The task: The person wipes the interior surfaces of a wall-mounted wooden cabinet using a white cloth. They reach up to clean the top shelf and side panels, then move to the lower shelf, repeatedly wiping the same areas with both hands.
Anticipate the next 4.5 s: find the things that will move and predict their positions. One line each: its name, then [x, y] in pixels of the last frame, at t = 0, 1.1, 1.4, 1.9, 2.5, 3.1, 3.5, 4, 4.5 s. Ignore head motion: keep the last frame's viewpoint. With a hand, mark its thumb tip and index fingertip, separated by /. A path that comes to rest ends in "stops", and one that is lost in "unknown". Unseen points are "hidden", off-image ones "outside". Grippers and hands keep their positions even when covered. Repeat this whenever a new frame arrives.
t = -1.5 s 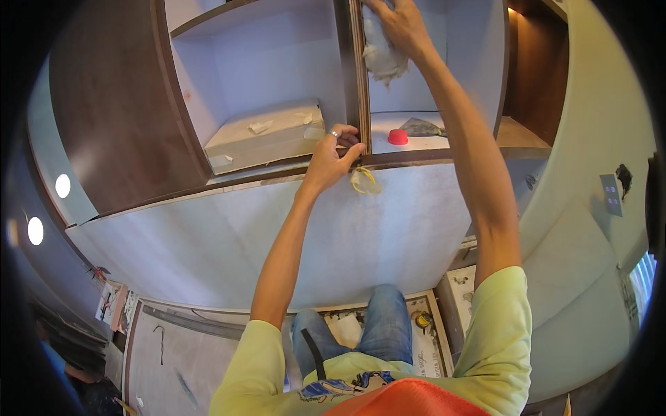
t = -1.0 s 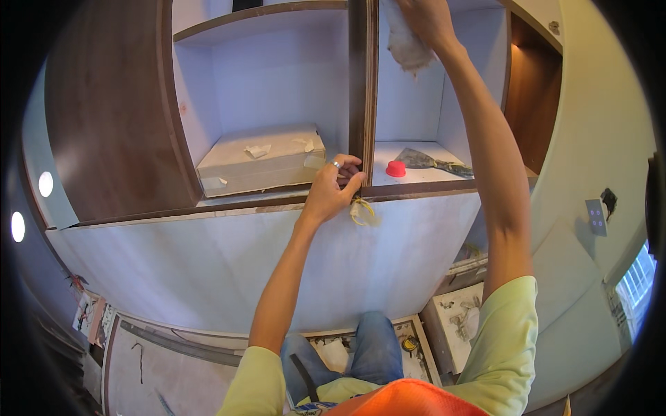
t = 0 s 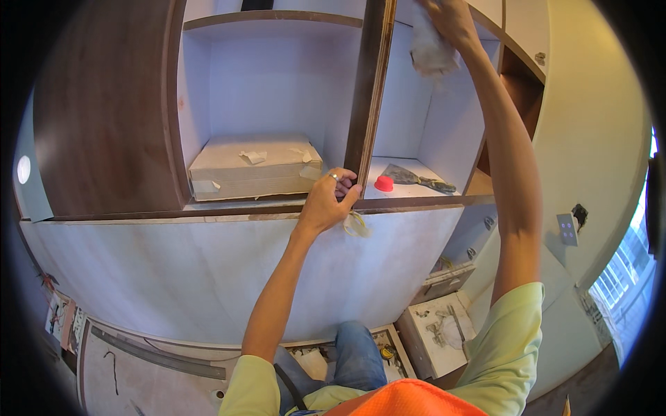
white cloth: [432, 49] [430, 86] [427, 80] [409, 89] [404, 107] [428, 200] [404, 186] [407, 205] [411, 215]
right hand: outside [391, 51]/[392, 42] [407, 27]/[412, 22] [393, 39]/[396, 34] [385, 63]/[388, 55] [388, 159]/[384, 152] [375, 139]/[377, 128] [371, 161]/[369, 151] [372, 180]/[373, 171]

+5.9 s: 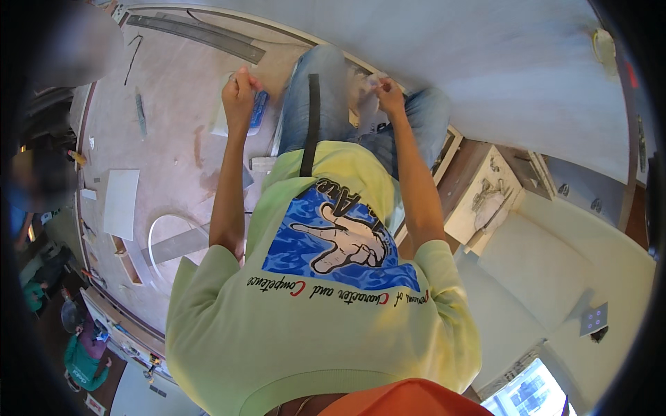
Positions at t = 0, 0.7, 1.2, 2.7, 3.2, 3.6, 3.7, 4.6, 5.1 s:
white cloth: [368, 102] [374, 80] [320, 62] [242, 104] [255, 92] [259, 100] [262, 101] [237, 88] [240, 79]
plastic jug with blue label: [246, 112] [246, 112] [234, 110] [187, 105] [205, 113] [222, 127] stops
left hand: [243, 70]/[255, 81] [235, 119]/[215, 112] [223, 106]/[210, 98] [226, 59]/[227, 47] [224, 80]/[220, 60] [220, 116]/[209, 103] [221, 120]/[209, 110] [197, 123]/[183, 119] [37, 141]/[37, 142]
right hand: [372, 88]/[380, 80] [365, 79]/[377, 77] [312, 41]/[314, 36] [242, 69]/[241, 60] [245, 70]/[244, 56] [241, 80]/[238, 72] [245, 77]/[244, 70] [250, 52]/[241, 52] [254, 45]/[244, 46]

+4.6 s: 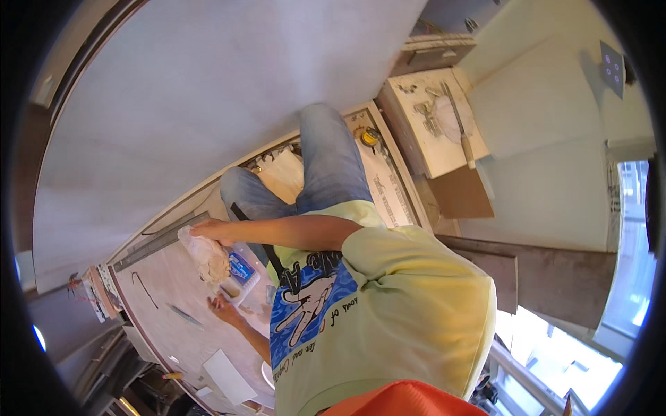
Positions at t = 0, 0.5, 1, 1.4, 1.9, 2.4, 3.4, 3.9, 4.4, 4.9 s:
white cloth: [207, 256] [204, 249] [213, 227] [225, 172] [214, 172] [214, 164] [241, 165] [250, 174] [258, 154] [257, 152]
left hand: [217, 291]/[207, 296] [129, 383]/[129, 384] [156, 243]/[139, 240] [202, 268]/[185, 264] [224, 301]/[211, 305] [129, 412]/outside [221, 311]/[210, 311] [309, 238]/[304, 234] [304, 232]/[298, 232] [288, 214]/[282, 214]
right hand: [188, 233]/[187, 236] [187, 226]/[185, 229] [204, 196]/[199, 204] [225, 145]/[215, 158] [213, 147]/[205, 158] [214, 138]/[204, 149] [207, 122]/[200, 128] [225, 144]/[223, 146] [244, 126]/[241, 132] [241, 126]/[240, 129]

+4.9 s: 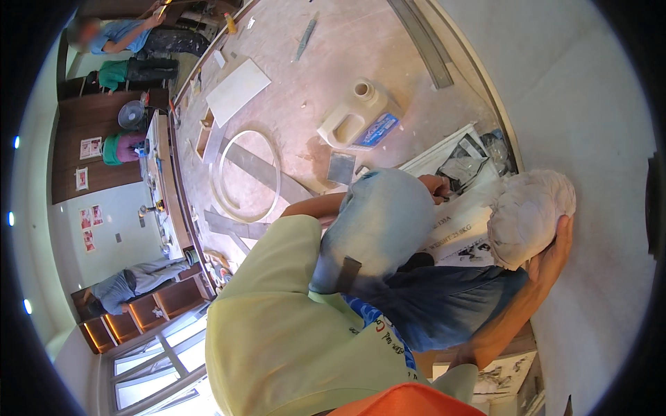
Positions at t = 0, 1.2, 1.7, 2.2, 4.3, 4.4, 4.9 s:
white cloth: [529, 216] [497, 179] [509, 196] [634, 271] hidden hidden hidden
left hand: [442, 203]/[442, 195] [261, 64]/[262, 70] [310, 101]/[312, 96] outside unknown
right hand: [567, 215]/[561, 195] [534, 169]/[528, 157] [547, 195]/[531, 181] unknown

